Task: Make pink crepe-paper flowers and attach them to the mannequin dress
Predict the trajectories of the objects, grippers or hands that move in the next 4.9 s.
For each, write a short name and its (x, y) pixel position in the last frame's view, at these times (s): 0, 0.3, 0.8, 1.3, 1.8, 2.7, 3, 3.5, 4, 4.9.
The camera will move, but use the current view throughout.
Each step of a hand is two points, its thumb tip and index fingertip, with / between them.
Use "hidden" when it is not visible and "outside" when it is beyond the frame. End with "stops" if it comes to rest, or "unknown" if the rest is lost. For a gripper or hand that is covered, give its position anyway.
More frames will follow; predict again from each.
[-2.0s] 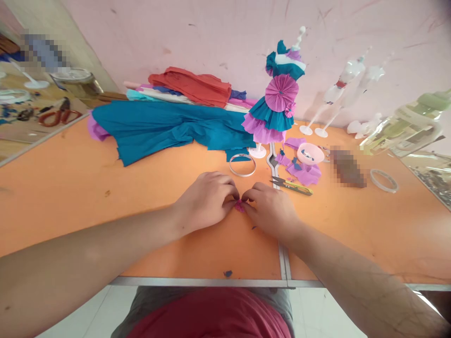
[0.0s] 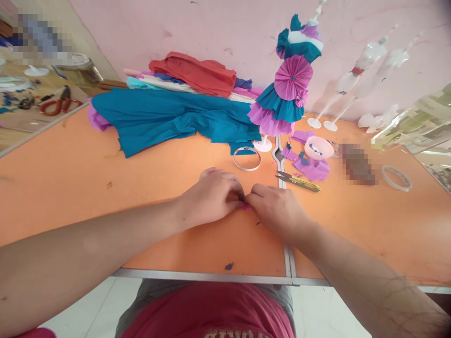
left hand: (246, 200)/(241, 202) (241, 198)/(240, 202) (241, 203)/(242, 200) (238, 195)/(239, 198) (245, 196)/(244, 196) (239, 196)/(242, 202) (241, 196)/(238, 200) (240, 195)/(240, 199) (243, 198)/(244, 202) (244, 200)/(244, 196)
right hand: (258, 203)/(254, 206) (256, 203)/(250, 207) (257, 200)/(248, 204) (253, 200)/(244, 196) (251, 197)/(250, 191) (252, 200)/(248, 204) (249, 204)/(250, 203) (253, 202)/(250, 205) (252, 200)/(249, 200) (253, 198)/(246, 199)

